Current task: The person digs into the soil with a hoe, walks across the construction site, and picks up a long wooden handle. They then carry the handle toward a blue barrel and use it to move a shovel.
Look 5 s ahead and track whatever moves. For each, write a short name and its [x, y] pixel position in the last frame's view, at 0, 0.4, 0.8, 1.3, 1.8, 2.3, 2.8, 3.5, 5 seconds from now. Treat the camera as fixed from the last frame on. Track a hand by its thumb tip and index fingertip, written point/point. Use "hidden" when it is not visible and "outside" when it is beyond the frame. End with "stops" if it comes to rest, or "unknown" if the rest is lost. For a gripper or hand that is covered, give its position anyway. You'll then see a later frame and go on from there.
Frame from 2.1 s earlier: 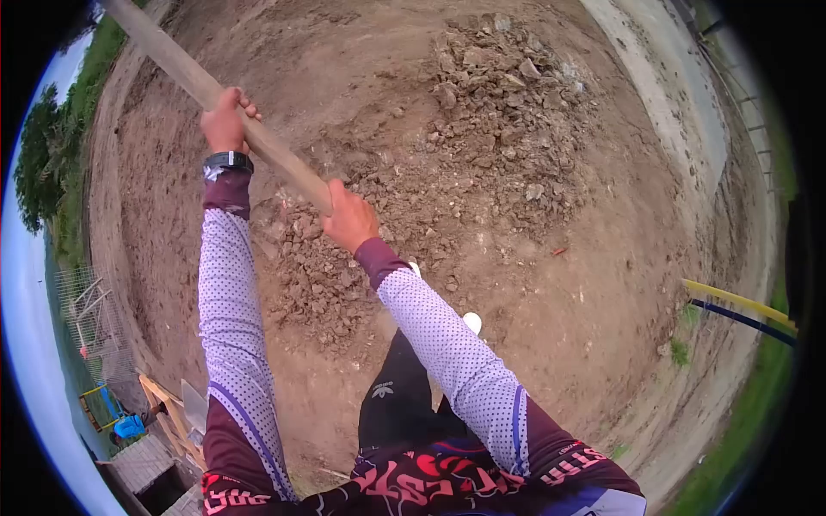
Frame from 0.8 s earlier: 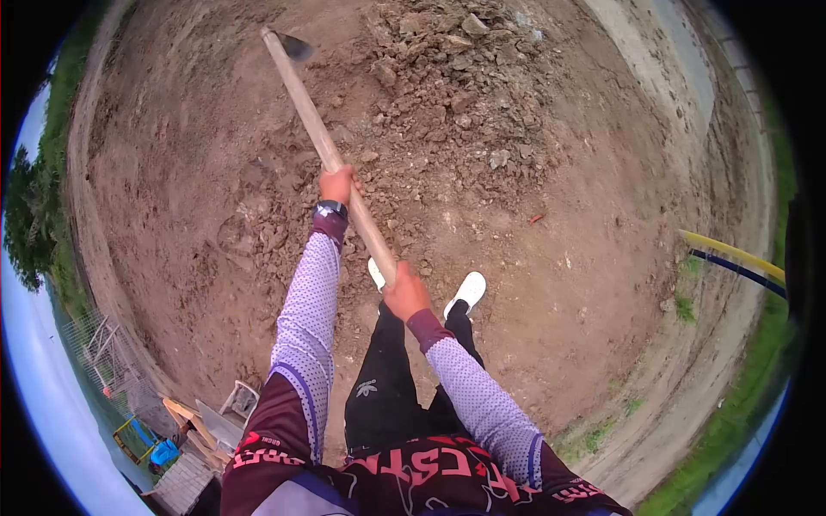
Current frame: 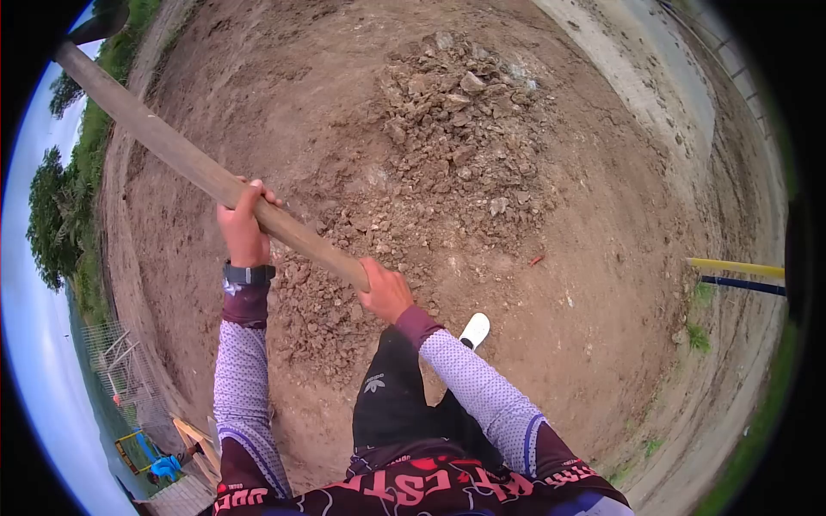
long wooden-handled hoe: [187, 161] [285, 114] [386, 266] [207, 120] [369, 232] [310, 215] [254, 72] [319, 206] [155, 119]
left hand: [259, 185]/[250, 183] [312, 128]/[311, 131] [420, 310]/[421, 313] [253, 135]/[253, 137] [394, 260]/[396, 262] [375, 269]/[372, 270] [281, 87]/[279, 90] [383, 268]/[379, 266] [184, 117]/[175, 117]
right hand: [361, 289]/[365, 267] [363, 234]/[371, 220] [440, 405]/[454, 395] [335, 243]/[340, 223] [415, 348]/[426, 335] [427, 361]/[433, 342] [329, 189]/[338, 175] [422, 358]/[430, 344] [271, 231]/[273, 207]

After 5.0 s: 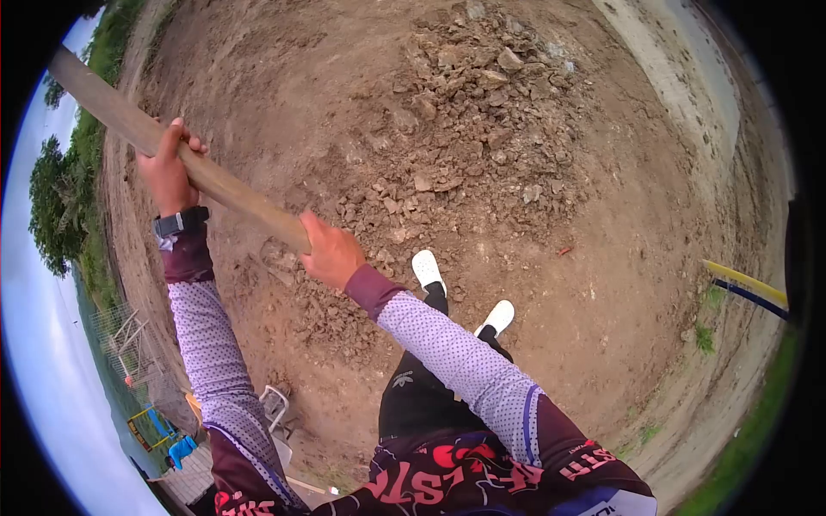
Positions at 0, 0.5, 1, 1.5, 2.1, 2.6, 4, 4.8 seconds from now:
long wooden-handled hoe: [139, 129] [395, 246] [277, 210] [284, 40] [403, 227] [188, 31] [339, 104] [246, 143]
left hand: [179, 121]/[167, 120] [429, 282]/[429, 285] [373, 261]/[365, 262] [320, 51]/[317, 54] [448, 290]/[446, 290] [236, 32]/[235, 37] [363, 123]/[363, 126] [327, 188]/[320, 187]
right hand: [306, 252]/[307, 224] [456, 371]/[467, 360] [439, 342]/[444, 324] [379, 172]/[388, 155] [466, 380]/[475, 369] [320, 165]/[327, 144] [389, 235]/[400, 221] [393, 287]/[400, 267]

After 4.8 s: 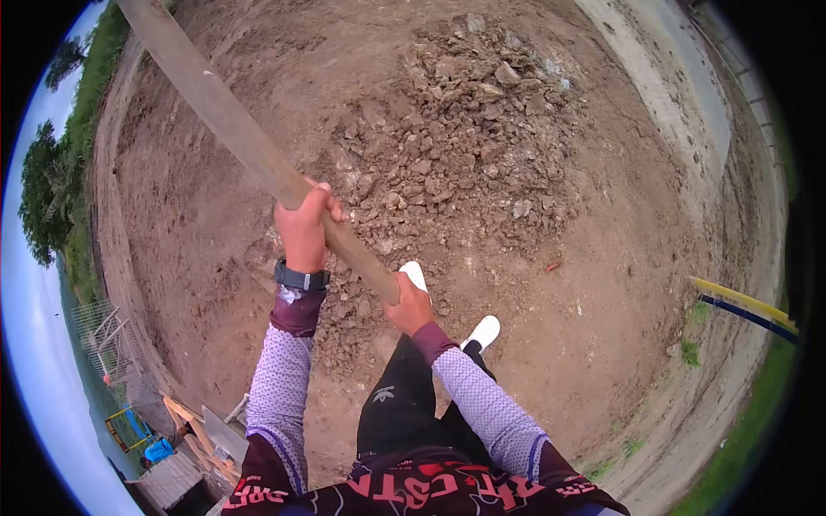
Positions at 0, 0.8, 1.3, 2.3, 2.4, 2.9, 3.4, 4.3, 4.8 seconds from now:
long wooden-handled hoe: [241, 135] [384, 263] [177, 92] [273, 211] [187, 178] [312, 213] [334, 278] [359, 261] [208, 210]
left hand: [324, 188]/[316, 187] [419, 308]/[419, 311] [236, 102]/[233, 105] [375, 279]/[368, 279] [274, 211]/[263, 213] [342, 238]/[340, 240] [389, 315]/[389, 318] [403, 300]/[404, 302] [295, 251]/[287, 251]
right hand: [385, 297]/[392, 277] [441, 401]/[452, 389] [335, 237]/[341, 214] [429, 352]/[436, 338] [368, 306]/[372, 287] [381, 332]/[388, 319] [447, 394]/[452, 379] [445, 400]/[456, 387] [384, 329]/[388, 311]

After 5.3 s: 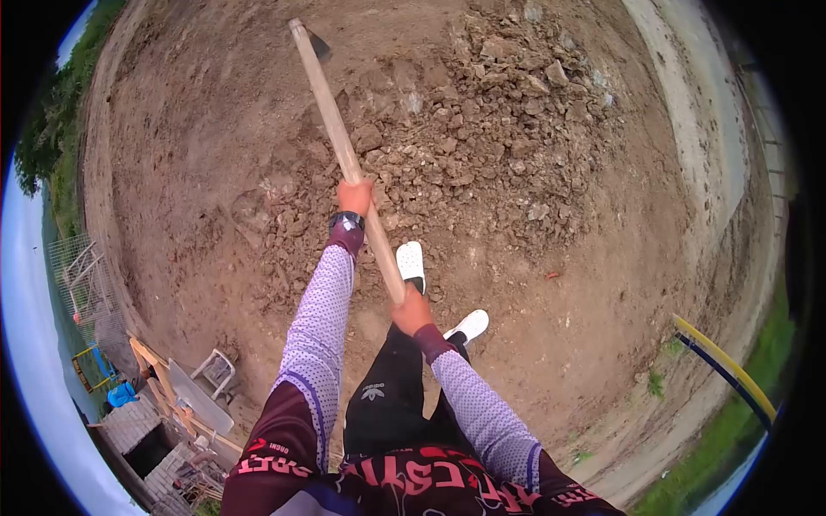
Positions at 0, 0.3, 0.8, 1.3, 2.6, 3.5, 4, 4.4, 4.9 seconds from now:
long wooden-handled hoe: [343, 151] [393, 248] [162, 95] [387, 215] [381, 359] [280, 382] [314, 361] [318, 364] [300, 387]
left hand: [369, 180]/[365, 183] [426, 298]/[426, 302] [245, 125]/[228, 124] [423, 260]/[417, 264] [330, 423]/[332, 418] [283, 429]/[289, 428] [375, 474]/[380, 472] [348, 471]/[353, 468] [339, 469]/[344, 467]
right hand: [393, 303]/[403, 291] [443, 394]/[455, 386] [355, 275]/[362, 252] [440, 371]/[450, 363] [471, 408]/[483, 394] [254, 388]/[270, 364] [280, 357]/[302, 328] [291, 364]/[310, 338] [318, 415]/[329, 395]

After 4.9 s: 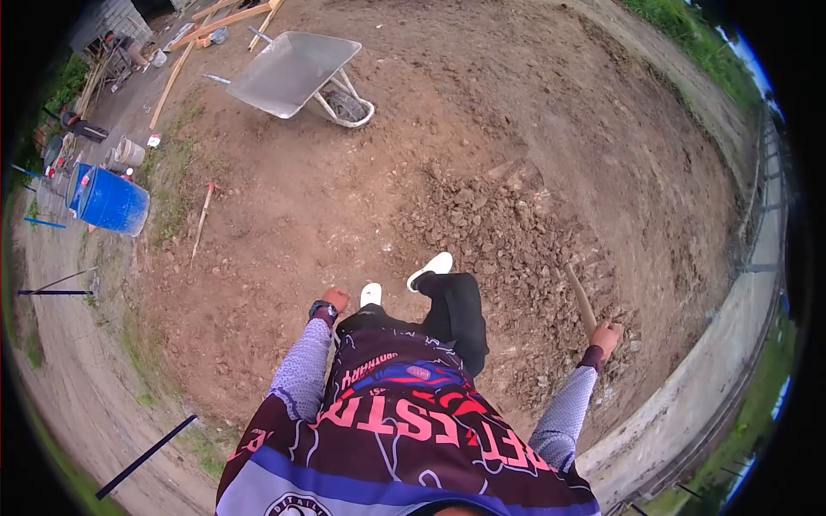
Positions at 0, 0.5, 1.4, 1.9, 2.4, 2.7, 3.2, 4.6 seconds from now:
long wooden-handled hoe: [581, 297] [569, 290] [577, 290] [572, 300] [569, 296] [561, 296] [567, 292] [566, 290]
left hand: [350, 298]/[349, 302] [326, 317]/[325, 320] [330, 291]/[330, 289] [335, 239]/[331, 237] [513, 327]/[533, 297] [517, 309]/[524, 298] [512, 298]/[523, 294] [512, 298]/[523, 294]
right hand: [607, 322]/[608, 324] [574, 321]/[572, 321] [571, 313]/[571, 313] [552, 304]/[552, 304] [534, 296]/[543, 303] [522, 343]/[522, 333] [511, 396]/[510, 389] [492, 410]/[489, 417]

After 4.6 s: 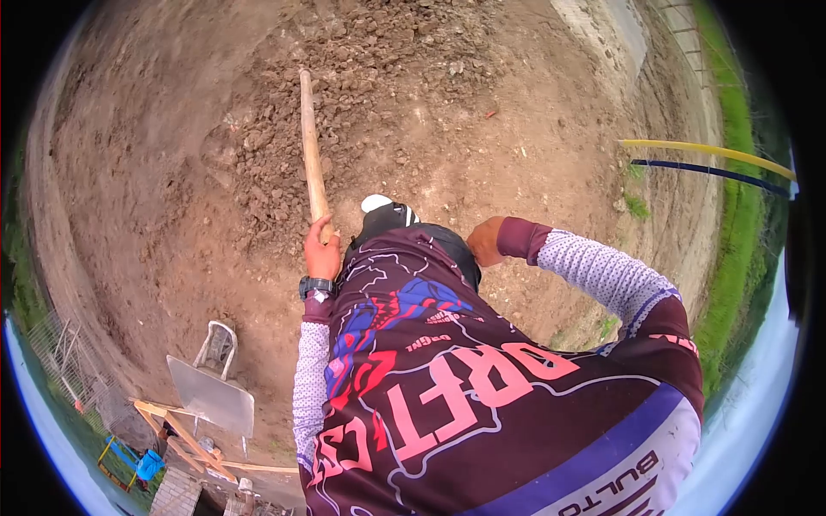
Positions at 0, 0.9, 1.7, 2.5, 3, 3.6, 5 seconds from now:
long wooden-handled hoe: [311, 148] [305, 149] [336, 211] [350, 222] [350, 222] [325, 212] [289, 207]
left hand: [336, 234]/[328, 216] [333, 236]/[326, 219] [397, 279]/[384, 264] [452, 294]/[450, 285] [449, 283]/[449, 278] [333, 269]/[326, 265] [313, 189]/[338, 190]
right hand: [476, 261]/[486, 254] [462, 263]/[469, 267] [474, 298]/[480, 301] [469, 299]/[469, 295] [474, 332]/[472, 328] [343, 259]/[335, 240] [406, 213]/[404, 193]

